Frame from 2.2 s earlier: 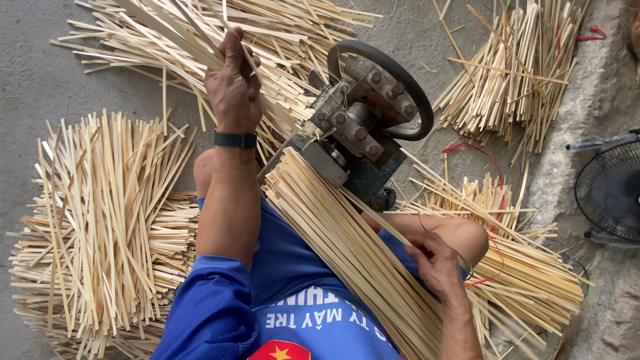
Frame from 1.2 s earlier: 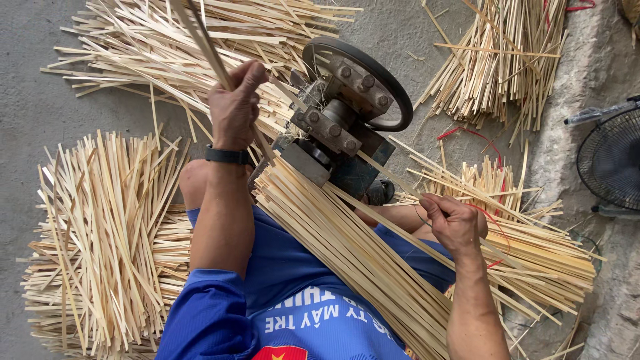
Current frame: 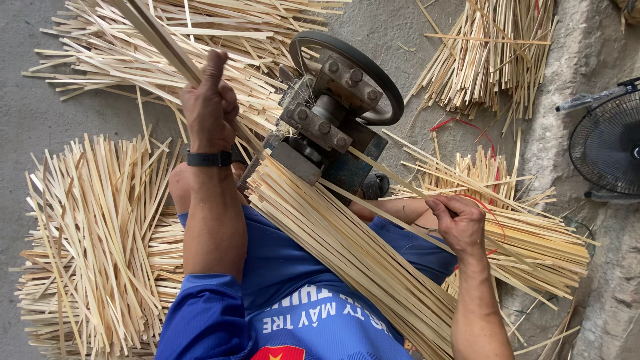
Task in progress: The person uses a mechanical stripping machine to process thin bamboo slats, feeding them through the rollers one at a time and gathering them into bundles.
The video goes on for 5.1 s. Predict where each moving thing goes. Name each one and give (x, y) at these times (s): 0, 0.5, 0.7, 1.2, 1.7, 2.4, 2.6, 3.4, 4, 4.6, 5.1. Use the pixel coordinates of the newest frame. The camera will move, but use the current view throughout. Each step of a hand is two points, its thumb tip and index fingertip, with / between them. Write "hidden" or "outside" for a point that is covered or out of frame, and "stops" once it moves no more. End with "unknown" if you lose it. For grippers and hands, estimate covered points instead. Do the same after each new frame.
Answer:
handful of bamboo slats: (190, 72) (206, 82) (210, 80) (212, 77) (163, 73) (202, 78) (200, 80) (211, 80) stops
thin bamboo slat: (430, 238) (465, 216) (354, 154) (266, 89) hidden hidden hidden hidden hidden hidden hidden
thin bamboo slat: hidden (425, 238) (425, 238) (423, 236) (433, 204) (272, 102) hidden hidden hidden hidden hidden
thin bamboo slat: hidden hidden hidden hidden hidden (409, 250) (422, 248) (420, 195) (353, 152) hidden hidden
thin bamboo slat: hidden hidden hidden hidden hidden hidden hidden (423, 240) (432, 237) (463, 220) (355, 153)
left hand: (211, 61)/(226, 65) (234, 68)/(239, 70) (241, 69)/(245, 69) (237, 65)/(247, 58) (176, 60)/(198, 56) (223, 58)/(234, 67) (219, 61)/(229, 69) (241, 66)/(242, 66) (238, 65)/(242, 66) (235, 63)/(239, 61) (236, 64)/(246, 62)
right hand: (431, 201)/(432, 196) (427, 201)/(434, 194) (410, 197)/(416, 187) (400, 221)/(401, 211) (435, 203)/(437, 198) (369, 230)/(372, 224) (385, 226)/(384, 222) (411, 191)/(413, 187) (393, 227)/(401, 214) (452, 214)/(455, 208) (417, 200)/(421, 190)

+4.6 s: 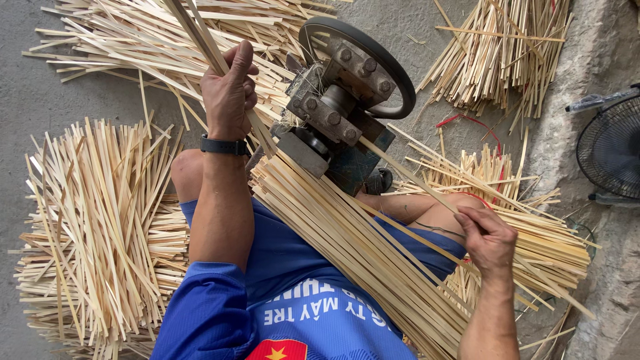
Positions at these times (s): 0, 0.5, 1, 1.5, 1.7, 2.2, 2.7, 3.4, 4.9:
handful of bamboo slats: (218, 65) (220, 64) (191, 46) (472, 105) (417, 68) (166, 53) (219, 56) (231, 22) (217, 60)
thin bamboo slat: (470, 220) (363, 147) (208, 28) hidden hidden hidden hidden hidden hidden
thin bamboo slat: hidden hidden hidden (438, 182) (482, 197) (389, 164) hidden hidden hidden
thin bamboo slat: hidden hidden hidden hidden hidden hidden hidden (401, 239) (395, 224)
left hand: (244, 48)/(247, 47) (245, 50)/(255, 48) (208, 26)/(220, 16) (372, 193)/(371, 193) (347, 133)/(354, 134) (191, 29)/(215, 41) (259, 53)/(265, 58) (267, 38)/(268, 45) (247, 53)/(258, 49)
right hand: (458, 214)/(461, 207) (423, 198)/(428, 188) (391, 230)/(392, 222) (406, 191)/(421, 160) (436, 193)/(438, 176) (413, 184)/(415, 179) (397, 207)/(403, 193) (379, 231)/(380, 223) (388, 214)/(392, 202)

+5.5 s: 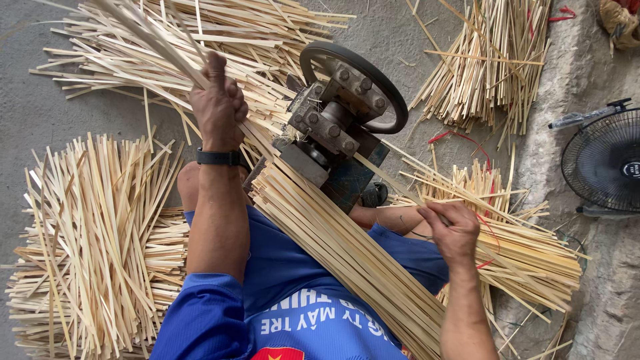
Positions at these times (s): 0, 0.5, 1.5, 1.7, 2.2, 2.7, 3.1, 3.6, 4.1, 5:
handful of bamboo slats: (195, 78) (211, 79) (208, 76) (223, 80) (219, 80) (182, 77) (192, 78) (203, 83) (219, 79) (218, 80)
thin bamboo slat: (430, 208) (285, 98) hidden hidden hidden hidden hidden hidden hidden hidden
thin bamboo slat: hidden hidden (439, 216) (351, 155) (236, 63) hidden hidden hidden hidden hidden
thin bamboo slat: hidden hidden hidden hidden (388, 244) (418, 240) (449, 230) (420, 204) (362, 164) hidden
thin bamboo slat: hidden hidden hidden hidden hidden hidden (424, 241) (424, 241) (424, 241) (450, 215)
left hand: (213, 61)/(225, 68) (257, 75)/(234, 67) (236, 71)/(237, 79) (256, 76)/(257, 81) (237, 66)/(248, 71) (189, 65)/(211, 67) (210, 66)/(219, 79) (222, 66)/(225, 79) (248, 73)/(247, 72) (246, 73)/(246, 72)
right hand: (423, 210)/(428, 202) (400, 222)/(404, 209) (431, 212)/(434, 212) (427, 212)/(430, 208) (386, 242)/(385, 237) (417, 243)/(417, 239) (469, 241)/(471, 237) (460, 241)/(464, 234) (427, 222)/(434, 210) (469, 236)/(472, 230)

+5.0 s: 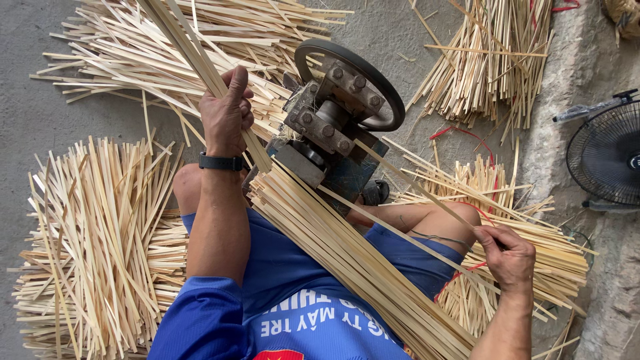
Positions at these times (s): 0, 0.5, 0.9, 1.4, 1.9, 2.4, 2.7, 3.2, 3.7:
handful of bamboo slats: (212, 80) (219, 81) (233, 81) (220, 79) (199, 80) (178, 81) (175, 72) (222, 40) (209, 16)
thin bamboo slat: (450, 212) (386, 176) (288, 103) hidden hidden hidden hidden hidden hidden
thin bamboo slat: (430, 250) (430, 250) (429, 248) (466, 230) (361, 151) hidden hidden hidden hidden
thin bamboo slat: hidden hidden hidden hidden hidden (423, 241) (432, 249) (428, 253) (424, 251)
left hand: (240, 72)/(241, 70) (248, 75)/(249, 72) (259, 73)/(263, 73) (249, 71)/(253, 71) (222, 68)/(228, 74) (199, 66)/(201, 73) (210, 65)/(208, 69) (246, 83)/(229, 78) (206, 50)/(200, 52)
right hand: (472, 231)/(475, 225) (433, 216)/(436, 206) (404, 232)/(406, 222) (433, 204)/(435, 202) (365, 234)/(369, 227) (389, 230)/(391, 225) (387, 234)/(392, 221) (389, 244)/(393, 230) (393, 243)/(396, 230)

